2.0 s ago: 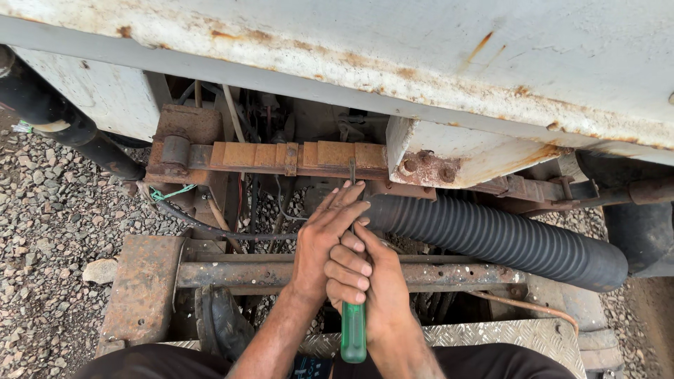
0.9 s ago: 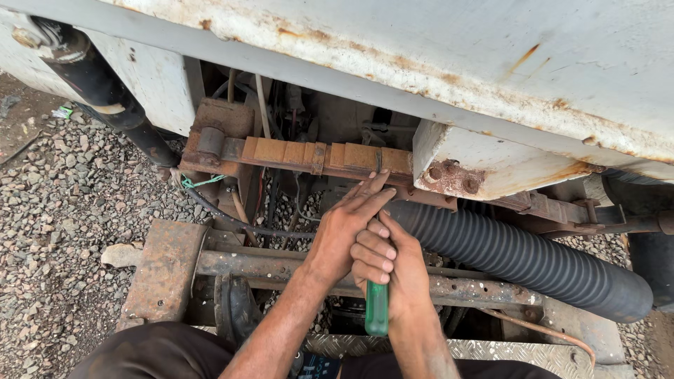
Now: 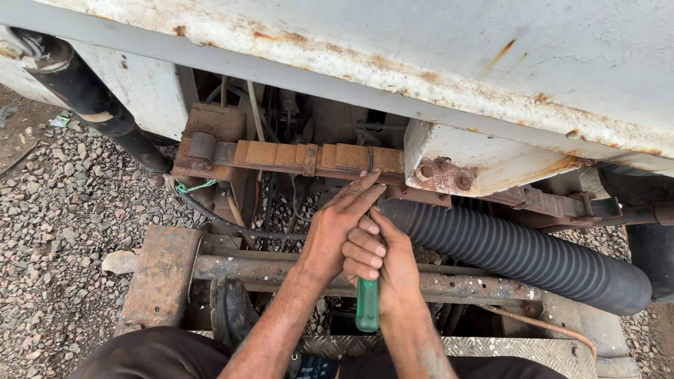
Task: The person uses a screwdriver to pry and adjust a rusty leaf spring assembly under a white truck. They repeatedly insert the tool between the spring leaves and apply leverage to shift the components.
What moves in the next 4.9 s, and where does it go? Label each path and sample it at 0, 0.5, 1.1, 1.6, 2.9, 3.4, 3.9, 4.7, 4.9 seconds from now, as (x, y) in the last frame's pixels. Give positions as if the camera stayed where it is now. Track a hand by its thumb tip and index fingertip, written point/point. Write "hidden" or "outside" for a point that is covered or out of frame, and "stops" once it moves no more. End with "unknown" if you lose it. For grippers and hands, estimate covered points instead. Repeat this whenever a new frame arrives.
green-handled screwdriver: (369, 254) (369, 254) (365, 270) (357, 280) (359, 251) (354, 261) (347, 244) (343, 237) (338, 252)
left hand: (371, 220)/(382, 185) (371, 219)/(382, 182) (370, 225)/(379, 198) (367, 229)/(371, 202) (361, 214)/(366, 184) (354, 212)/(359, 184) (347, 207)/(352, 178) (346, 202)/(351, 172) (340, 207)/(345, 179)
right hand: (376, 209)/(377, 232) (377, 209)/(376, 232) (375, 223)/(374, 246) (369, 228)/(366, 252) (362, 208)/(362, 231) (360, 210)/(357, 229) (352, 208)/(350, 222) (345, 201)/(341, 216) (341, 207)/(337, 223)

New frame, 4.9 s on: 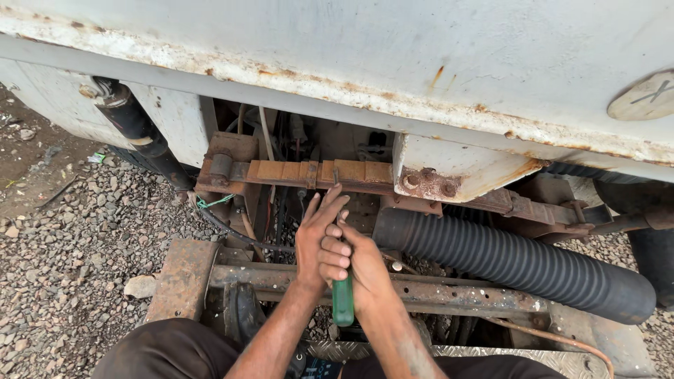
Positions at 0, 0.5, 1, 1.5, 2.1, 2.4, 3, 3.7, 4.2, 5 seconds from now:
green-handled screwdriver: (340, 258) (335, 244) (320, 250) (320, 266) (340, 263) (349, 258) (360, 265) (369, 263) (367, 255) (365, 240)
left hand: (342, 217)/(346, 192) (336, 213)/(343, 186) (320, 222)/(329, 196) (331, 233)/(333, 211) (351, 233)/(359, 204) (335, 228)/(351, 192) (391, 312)/(374, 314) (403, 307)/(382, 331) (398, 302)/(378, 324) (395, 286)/(375, 303)
right hand: (342, 218)/(338, 231) (336, 212)/(332, 225) (322, 218)/(317, 234) (334, 226)/(324, 242) (352, 222)/(345, 242) (358, 221)/(355, 242) (368, 218)/(364, 244) (372, 210)/(362, 214) (369, 206)/(361, 212) (371, 197)/(367, 206)

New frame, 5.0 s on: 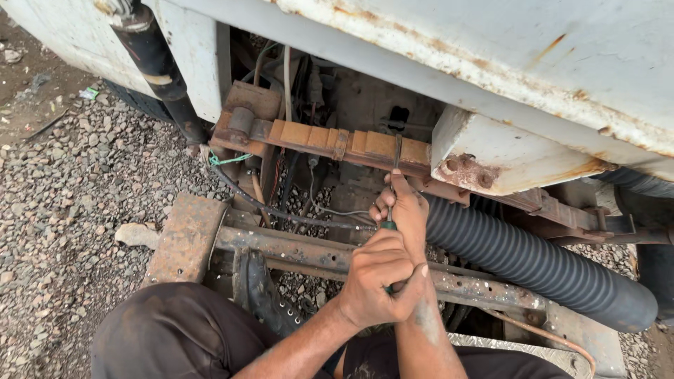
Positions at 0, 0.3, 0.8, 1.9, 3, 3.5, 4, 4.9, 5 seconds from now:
green-handled screwdriver: (389, 221) (392, 233) (392, 227) (391, 223) (389, 239) (381, 219) (373, 210) (351, 229) (356, 219)
left hand: (422, 274)/(398, 289) (429, 287)/(407, 301) (428, 284)/(406, 296) (428, 278)/(404, 290) (440, 295)/(418, 308) (434, 282)/(408, 292) (330, 175)/(341, 184) (295, 162)/(299, 160) (308, 166)/(307, 160)
right hand: (396, 176)/(390, 184) (397, 180)/(391, 187) (398, 179)/(389, 189) (396, 175)/(385, 186) (387, 186)/(376, 195) (378, 192)/(366, 199) (374, 195)/(362, 186) (356, 204)/(343, 210) (358, 202)/(345, 209)

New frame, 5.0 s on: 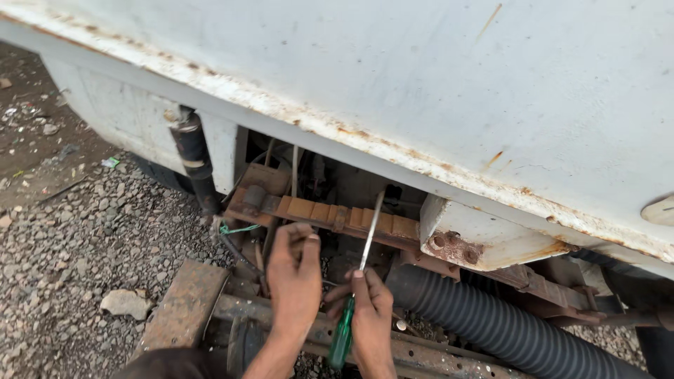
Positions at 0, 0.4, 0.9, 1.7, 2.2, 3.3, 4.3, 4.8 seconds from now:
green-handled screwdriver: (354, 291) (359, 284) (366, 295) (422, 284) (411, 276) (411, 292) (392, 323) (390, 322)
left hand: (312, 239)/(311, 233) (348, 254)/(355, 268) (334, 242)/(337, 235) (345, 253)/(334, 228) (338, 258)/(336, 244) (318, 224)/(326, 223) (383, 255)/(391, 252) (384, 255)/(393, 259)
right hand: (356, 273)/(344, 280) (360, 267)/(344, 271) (362, 278)/(358, 256) (421, 287)/(424, 295) (403, 279)/(405, 274) (402, 288)/(404, 287) (397, 295)/(385, 315) (395, 295)/(383, 313)

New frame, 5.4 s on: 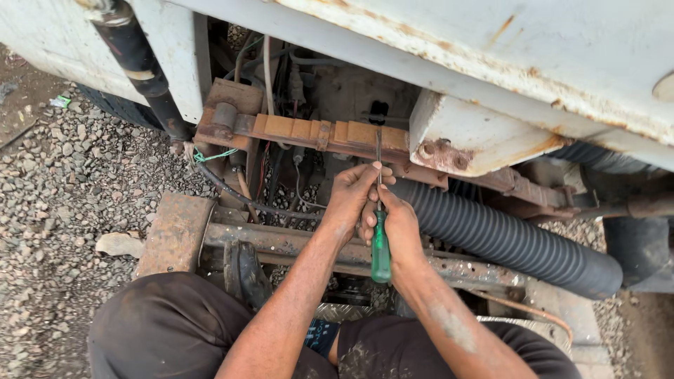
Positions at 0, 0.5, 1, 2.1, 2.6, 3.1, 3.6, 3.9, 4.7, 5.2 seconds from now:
green-handled screwdriver: (380, 211) (401, 206) (410, 215) (365, 220) (366, 221) (370, 218) stops
left hand: (375, 165)/(388, 176) (390, 163)/(399, 175) (402, 170)/(406, 162) (361, 167)/(373, 176) (368, 169)/(377, 174) (374, 173)/(381, 167) (376, 175)/(381, 167) (377, 177)/(382, 168) (376, 177)/(381, 168) (378, 177)/(375, 157)
right hand: (385, 188)/(371, 207) (403, 190)/(394, 189) (409, 168)/(401, 176) (373, 197)/(361, 213) (373, 199)/(360, 214) (377, 195)/(363, 209) stops

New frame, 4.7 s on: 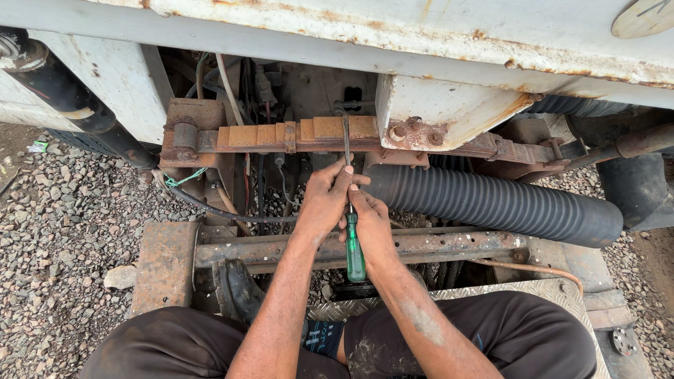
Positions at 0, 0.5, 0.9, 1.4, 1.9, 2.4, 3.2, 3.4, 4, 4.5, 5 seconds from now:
left hand: (348, 169)/(353, 159) (349, 169)/(345, 148) (351, 165)/(344, 139) (349, 168)/(344, 140) (348, 159)/(345, 138) (335, 147)/(354, 159) (333, 147)/(344, 152) (329, 124)/(336, 111) (331, 123)/(343, 119) stops
right hand: (354, 188)/(342, 204) (356, 188)/(345, 206) (356, 188)/(345, 203) (356, 186)/(343, 197) (351, 175)/(342, 174) (347, 165)/(351, 144) (342, 162)/(345, 141) (340, 165)/(344, 142) (345, 166)/(350, 144) stops

